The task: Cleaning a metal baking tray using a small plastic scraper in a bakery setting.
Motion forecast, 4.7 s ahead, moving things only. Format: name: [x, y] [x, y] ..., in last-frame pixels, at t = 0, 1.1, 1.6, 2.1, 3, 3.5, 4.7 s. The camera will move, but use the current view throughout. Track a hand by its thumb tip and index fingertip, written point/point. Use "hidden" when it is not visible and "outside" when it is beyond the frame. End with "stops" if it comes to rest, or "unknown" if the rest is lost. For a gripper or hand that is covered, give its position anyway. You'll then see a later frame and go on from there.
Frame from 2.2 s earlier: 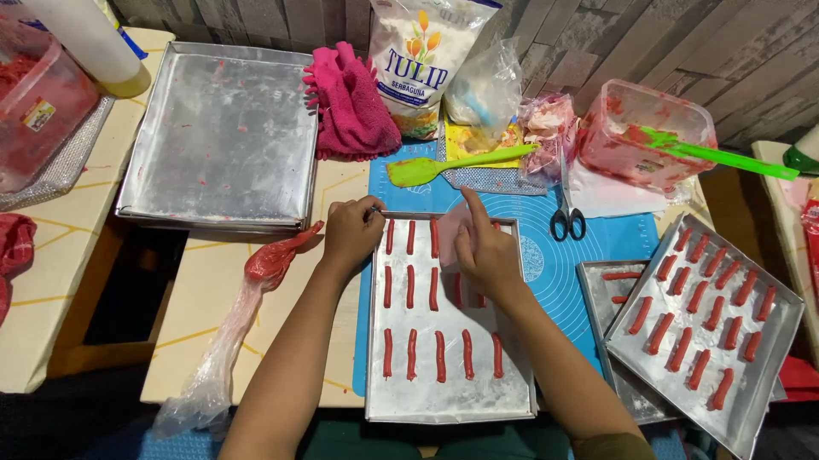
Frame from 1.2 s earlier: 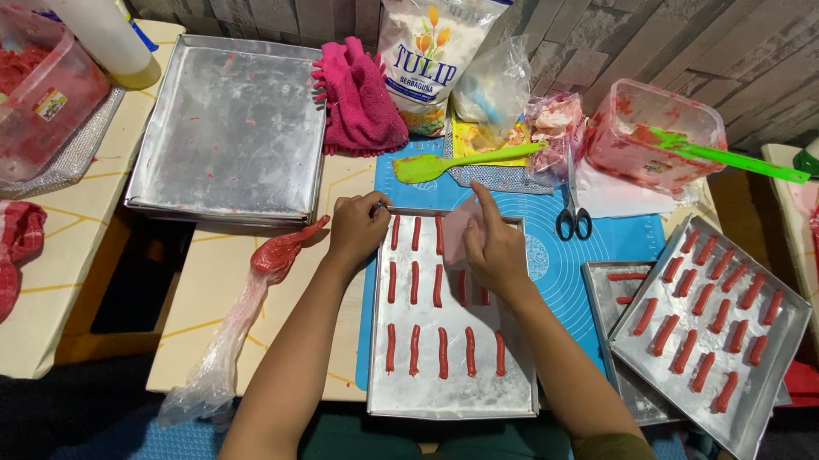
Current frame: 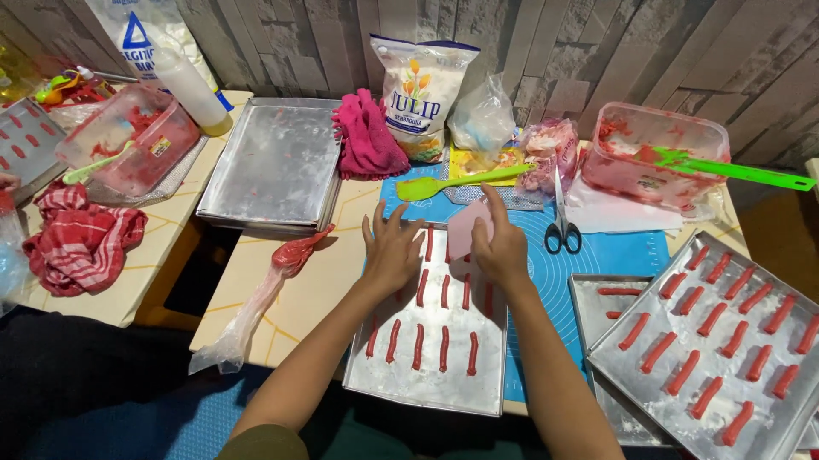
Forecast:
pink plastic scraper: [467, 230] [449, 236] [439, 236] [437, 237] [441, 233] [439, 235] [463, 230]
left hand: [420, 237]/[421, 224] [425, 257]/[424, 218] [425, 266]/[426, 224] [423, 266]/[422, 222] [426, 266]/[426, 218] [428, 271]/[427, 226] [415, 263]/[415, 219]
right hand: [479, 226]/[481, 184] [453, 234]/[454, 193] [444, 240]/[441, 198] [439, 240]/[437, 200] [445, 235]/[445, 196] [445, 237]/[446, 197] [471, 228]/[470, 191]

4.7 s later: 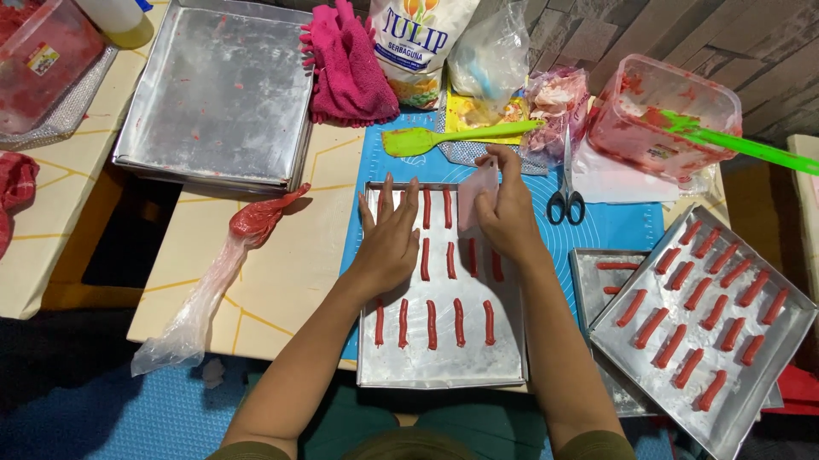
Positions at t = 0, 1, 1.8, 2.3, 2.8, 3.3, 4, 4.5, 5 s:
pink plastic scraper: [476, 197] [472, 198] [475, 197] [476, 198] [476, 197] [481, 198] [468, 200] [460, 205] [476, 195]
left hand: [415, 231]/[417, 180] [424, 240]/[431, 191] [450, 232]/[456, 185] [453, 228]/[457, 183] [457, 239]/[463, 198] [455, 242]/[467, 191] [398, 230]/[406, 176] [400, 223]/[410, 178] [412, 226]/[415, 161]

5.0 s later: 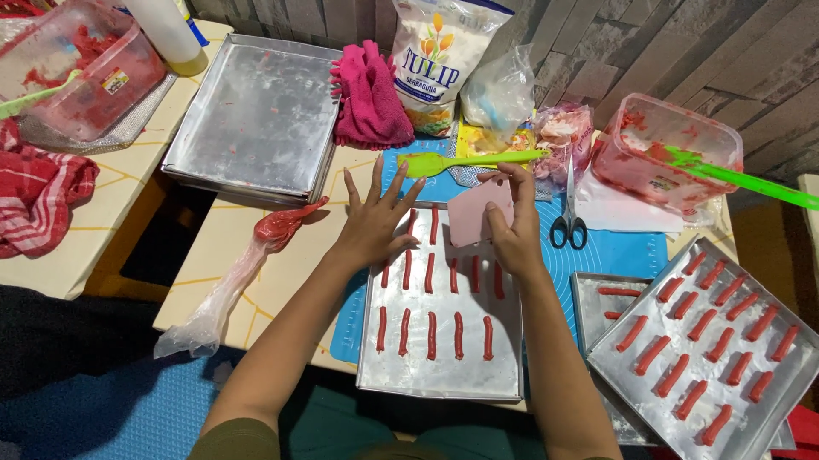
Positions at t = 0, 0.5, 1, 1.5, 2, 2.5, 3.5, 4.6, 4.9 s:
pink plastic scraper: [479, 212] [483, 211] [480, 214] [480, 214] [478, 215] [460, 227] [440, 238] [442, 221] [420, 234]
left hand: [420, 241]/[425, 180] [423, 241]/[426, 182] [418, 224]/[415, 168] [421, 244]/[420, 168] [425, 246]/[418, 168] [408, 214]/[402, 170] [404, 212]/[407, 218] [385, 241]/[400, 224] [360, 232]/[373, 218]
right hand: [492, 209]/[499, 166] [497, 210]/[505, 168] [492, 211]/[497, 169] [493, 209]/[497, 168] [492, 210]/[495, 170] [470, 217]/[473, 188] [444, 235]/[438, 220] [452, 213]/[450, 206] [432, 228]/[420, 221]

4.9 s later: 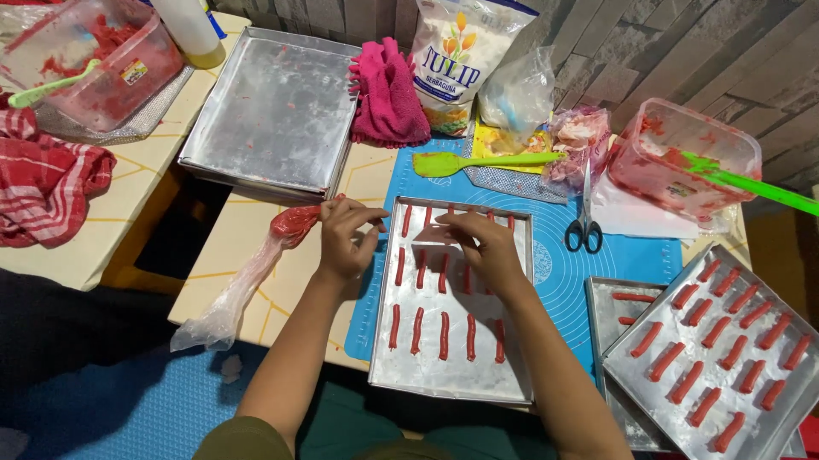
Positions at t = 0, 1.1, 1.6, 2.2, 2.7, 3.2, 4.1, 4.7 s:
pink plastic scraper: [438, 235] [437, 241] [438, 243] [485, 232] [478, 245] [486, 241] [477, 226] [462, 227]
left hand: [376, 231]/[389, 218] [396, 246]/[406, 239] [402, 251]/[413, 242] [410, 258]/[423, 251] [408, 250]/[414, 240] [409, 251]/[415, 240] [401, 249]/[411, 240] [394, 247]/[404, 251]
right hand: [450, 230]/[439, 223] [449, 237]/[436, 226] [450, 240]/[437, 232] [491, 226]/[486, 215] [486, 238]/[477, 226] [500, 236]/[488, 222] [499, 227]/[486, 211] [494, 231]/[478, 218]

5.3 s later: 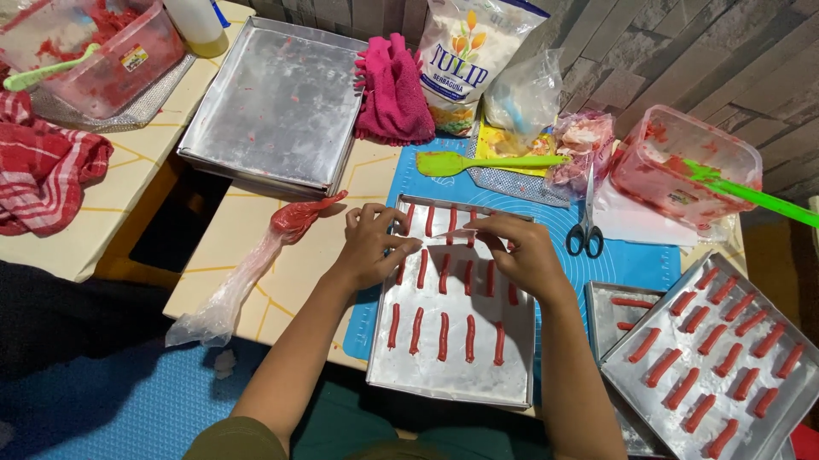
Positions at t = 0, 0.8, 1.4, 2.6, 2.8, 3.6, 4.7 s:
pink plastic scraper: [461, 233] [470, 248] [474, 245] [471, 245] [473, 247] [514, 284] [474, 337]
left hand: [412, 246]/[412, 254] [417, 256]/[424, 255] [419, 262]/[428, 254] [433, 278]/[433, 269] [433, 279]/[431, 270] [386, 291]/[400, 284] [464, 369]/[439, 314]
right hand: [483, 235]/[469, 224] [493, 242]/[478, 240] [503, 250]/[486, 254] [496, 252]/[477, 260] [498, 251]/[479, 260] [547, 291]/[548, 293] [485, 326]/[497, 309]

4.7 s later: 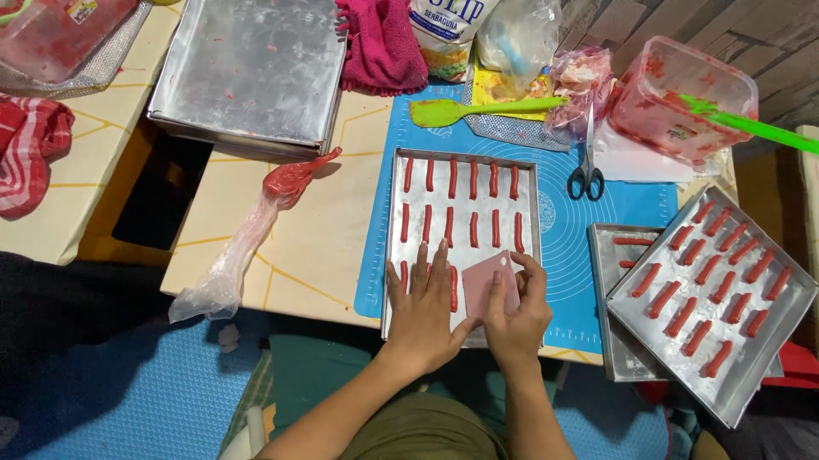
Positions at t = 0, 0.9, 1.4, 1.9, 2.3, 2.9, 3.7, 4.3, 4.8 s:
pink plastic scraper: [490, 285] [525, 279] [489, 266] [488, 261] [506, 261] [520, 284] [618, 255] [612, 133] [607, 133]
left hand: [479, 317]/[449, 267] [469, 292]/[452, 266] [440, 311]/[438, 266] [434, 313]/[430, 266] [436, 315]/[428, 267] [470, 302]/[466, 266] [459, 280]/[463, 272] [371, 250]/[365, 271] [538, 145]/[528, 150]
right hand: [501, 273]/[512, 255] [544, 261]/[563, 247] [496, 264]/[483, 264] [512, 262]/[497, 262] [532, 268]/[514, 259] [538, 269]/[539, 273] [629, 286]/[662, 291] [625, 163]/[631, 145] [610, 146]/[621, 129]

